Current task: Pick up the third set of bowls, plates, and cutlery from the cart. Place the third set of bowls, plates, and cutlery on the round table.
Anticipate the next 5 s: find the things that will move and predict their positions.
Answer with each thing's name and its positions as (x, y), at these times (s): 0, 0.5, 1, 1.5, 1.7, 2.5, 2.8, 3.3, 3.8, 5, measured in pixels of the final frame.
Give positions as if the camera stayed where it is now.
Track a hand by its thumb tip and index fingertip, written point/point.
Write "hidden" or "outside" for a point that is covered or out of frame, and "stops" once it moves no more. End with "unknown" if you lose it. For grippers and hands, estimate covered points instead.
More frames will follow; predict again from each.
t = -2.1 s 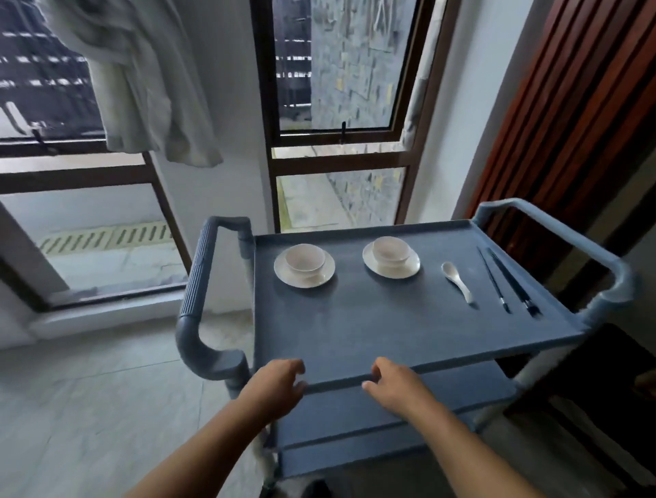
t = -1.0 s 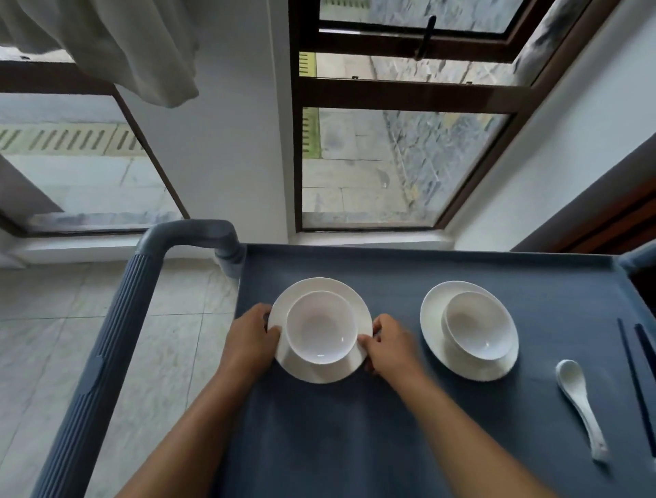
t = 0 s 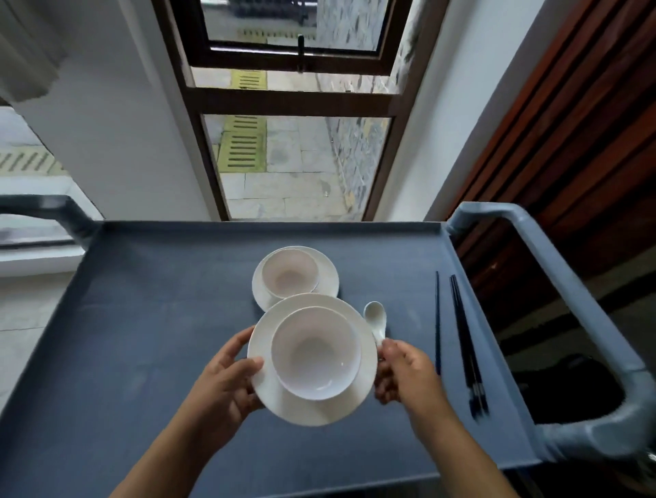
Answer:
white bowl on plate: (314, 357) (345, 384) (362, 356) (372, 357) (370, 359) (289, 365) (206, 487) outside hidden hidden
white soup spoon: (377, 323) (379, 323) (462, 331) (472, 344) (476, 344) (389, 312) (300, 364) outside hidden hidden
pair of black chopsticks: (468, 346) (468, 346) (468, 346) (464, 347) (464, 345) (379, 313) (291, 371) outside hidden hidden
left hand: (261, 367)/(267, 330) (289, 390)/(294, 353) (312, 361)/(322, 329) (323, 360)/(329, 328) (321, 361)/(329, 330) (240, 400)/(244, 357) outside unknown
right hand: (381, 343)/(374, 361) (375, 334)/(394, 342) (455, 343)/(464, 342) (457, 353)/(475, 358) (459, 355)/(472, 358) (366, 328)/(380, 336) (274, 395)/(301, 399) outside unknown

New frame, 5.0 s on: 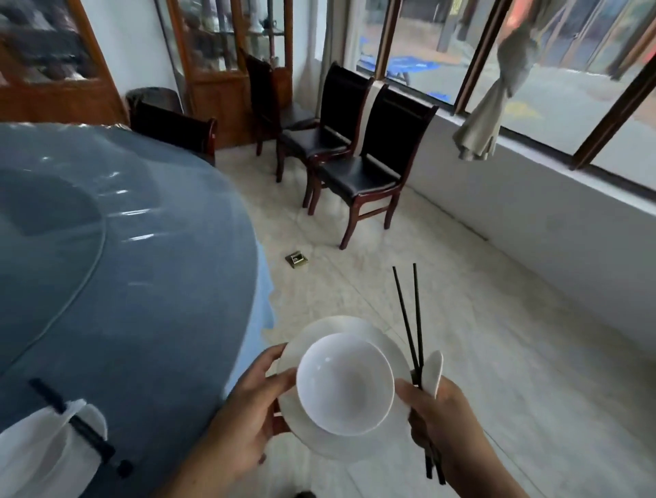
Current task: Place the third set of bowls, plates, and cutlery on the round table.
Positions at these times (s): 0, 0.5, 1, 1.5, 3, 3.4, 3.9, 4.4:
white bowl on plate: (344, 387) (331, 209) (278, 147) (214, 100) (126, 156) stops
white soup spoon: (433, 376) (372, 200) (303, 138) (236, 94) (104, 151) (97, 148) (95, 127) (106, 130)
pair of black chopsticks: (419, 372) (367, 196) (299, 135) (230, 90) (99, 149) (97, 147) (94, 128) (106, 131)
left hand: (306, 379)/(304, 351) (304, 204)/(301, 204) (257, 143)/(253, 150) (194, 97)/(193, 103) (140, 166)/(129, 169) (139, 166)/(138, 172) (126, 126)/(124, 128) (132, 128)/(130, 128)
right hand: (394, 388)/(408, 403) (358, 210)/(363, 214) (293, 151)/(299, 148) (229, 104)/(235, 104) (113, 156)/(113, 154) (107, 154)/(111, 148) (107, 132)/(106, 133) (117, 134)/(119, 136)

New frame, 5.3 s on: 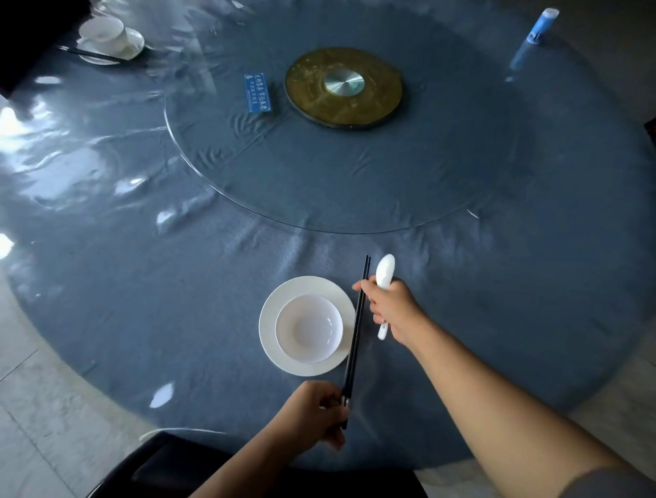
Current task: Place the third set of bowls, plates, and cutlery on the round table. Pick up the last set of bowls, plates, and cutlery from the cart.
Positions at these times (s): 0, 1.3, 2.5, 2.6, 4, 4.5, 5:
white soup spoon: (384, 279) (366, 268) (310, 321) (309, 320) hidden hidden hidden
pair of black chopsticks: (356, 342) (340, 332) (338, 340) (338, 340) hidden hidden hidden
left hand: (343, 411)/(340, 417) (334, 395)/(320, 401) (284, 321)/(292, 304) (285, 320)/(291, 303) outside outside outside
right hand: (363, 287)/(357, 291) (344, 270)/(351, 284) (322, 323)/(340, 310) (319, 321)/(339, 308) outside outside outside

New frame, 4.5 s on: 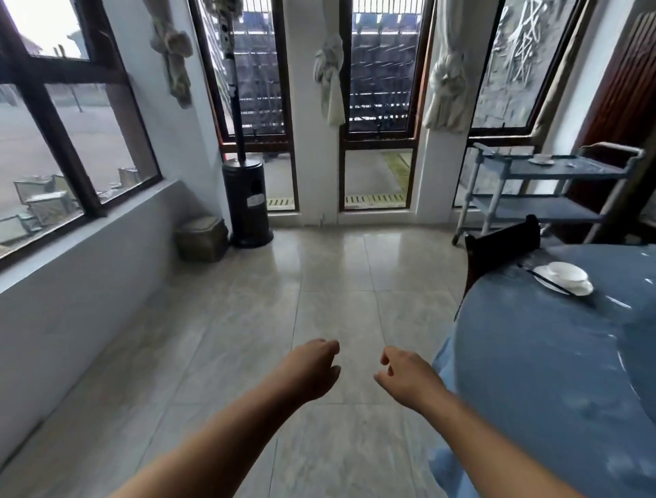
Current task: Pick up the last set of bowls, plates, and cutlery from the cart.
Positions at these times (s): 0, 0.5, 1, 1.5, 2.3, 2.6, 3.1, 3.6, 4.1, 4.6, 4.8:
white bowl on plate: (541, 160) (541, 160) (541, 160) (541, 160) (541, 160) (541, 160) (541, 160) (541, 160) (542, 161) (549, 155) (555, 155)
left hand: (338, 364)/(335, 349) (372, 252)/(369, 248) (401, 208)/(400, 207) (458, 187)/(458, 187) (528, 171)/(527, 172) (549, 168)/(549, 170) (556, 167)/(552, 169) (537, 163)/(534, 165) (529, 162)/(528, 163) (542, 155)/(537, 158) (548, 154)/(545, 156)
right hand: (376, 370)/(383, 362) (395, 257)/(400, 257) (417, 215)/(422, 217) (475, 192)/(477, 195) (539, 176)/(544, 177) (559, 171)/(563, 172) (570, 168)/(572, 170) (555, 164)/(558, 165) (553, 163)/(553, 162) (559, 158)/(557, 156) (565, 159)/(564, 156)

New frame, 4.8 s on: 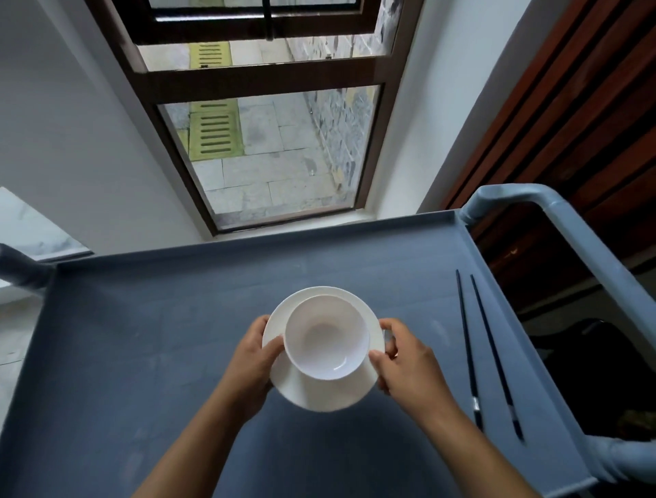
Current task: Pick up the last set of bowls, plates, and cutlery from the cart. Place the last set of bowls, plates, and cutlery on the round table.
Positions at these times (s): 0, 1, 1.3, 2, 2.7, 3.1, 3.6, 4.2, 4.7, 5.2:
white bowl on plate: (325, 345) (361, 373) (372, 369) (330, 375) outside hidden hidden hidden hidden hidden
white soup spoon: hidden (441, 331) (494, 325) (436, 307) outside outside hidden hidden hidden hidden
pair of black chopsticks: (483, 353) (483, 353) (479, 346) (432, 334) outside outside hidden hidden hidden hidden
left hand: (295, 336)/(292, 323) (325, 351)/(327, 344) (337, 349)/(336, 341) (289, 360)/(291, 350) outside unknown
right hand: (375, 352)/(373, 330) (449, 351)/(453, 353) (468, 337)/(508, 344) (428, 324)/(425, 329) outside unknown

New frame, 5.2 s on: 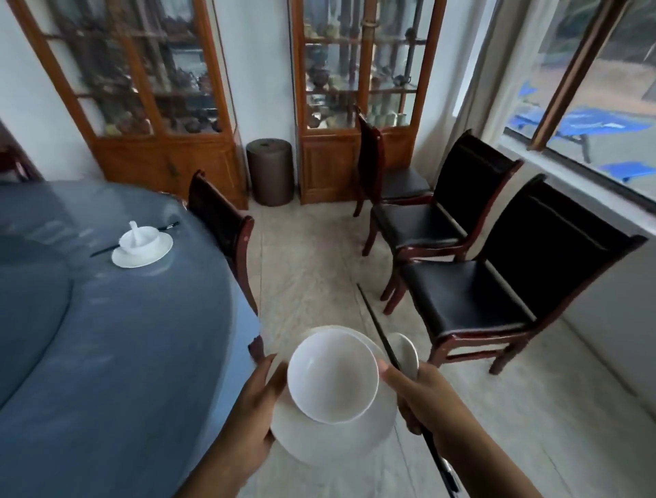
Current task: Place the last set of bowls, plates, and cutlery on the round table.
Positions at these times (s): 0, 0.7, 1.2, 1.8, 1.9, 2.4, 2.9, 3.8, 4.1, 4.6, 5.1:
white bowl on plate: (333, 389) (296, 176) (254, 137) (158, 118) (139, 115) (58, 112) outside outside outside outside outside
white soup spoon: (403, 357) (324, 159) (270, 120) (165, 106) (146, 104) (60, 101) outside outside outside outside outside
pair of black chopsticks: (404, 383) (327, 168) (276, 126) (174, 111) (156, 109) (70, 105) outside outside outside outside outside
left hand: (292, 362)/(288, 344) (271, 168)/(272, 171) (233, 135)/(235, 137) (138, 112)/(142, 117) (120, 109)/(123, 116) (38, 105)/(38, 114) outside outside outside outside outside
right hand: (375, 362)/(387, 389) (314, 165)/(326, 173) (265, 128)/(273, 128) (165, 113)/(167, 114) (146, 111)/(149, 112) (60, 107)/(68, 107) outside outside outside outside outside

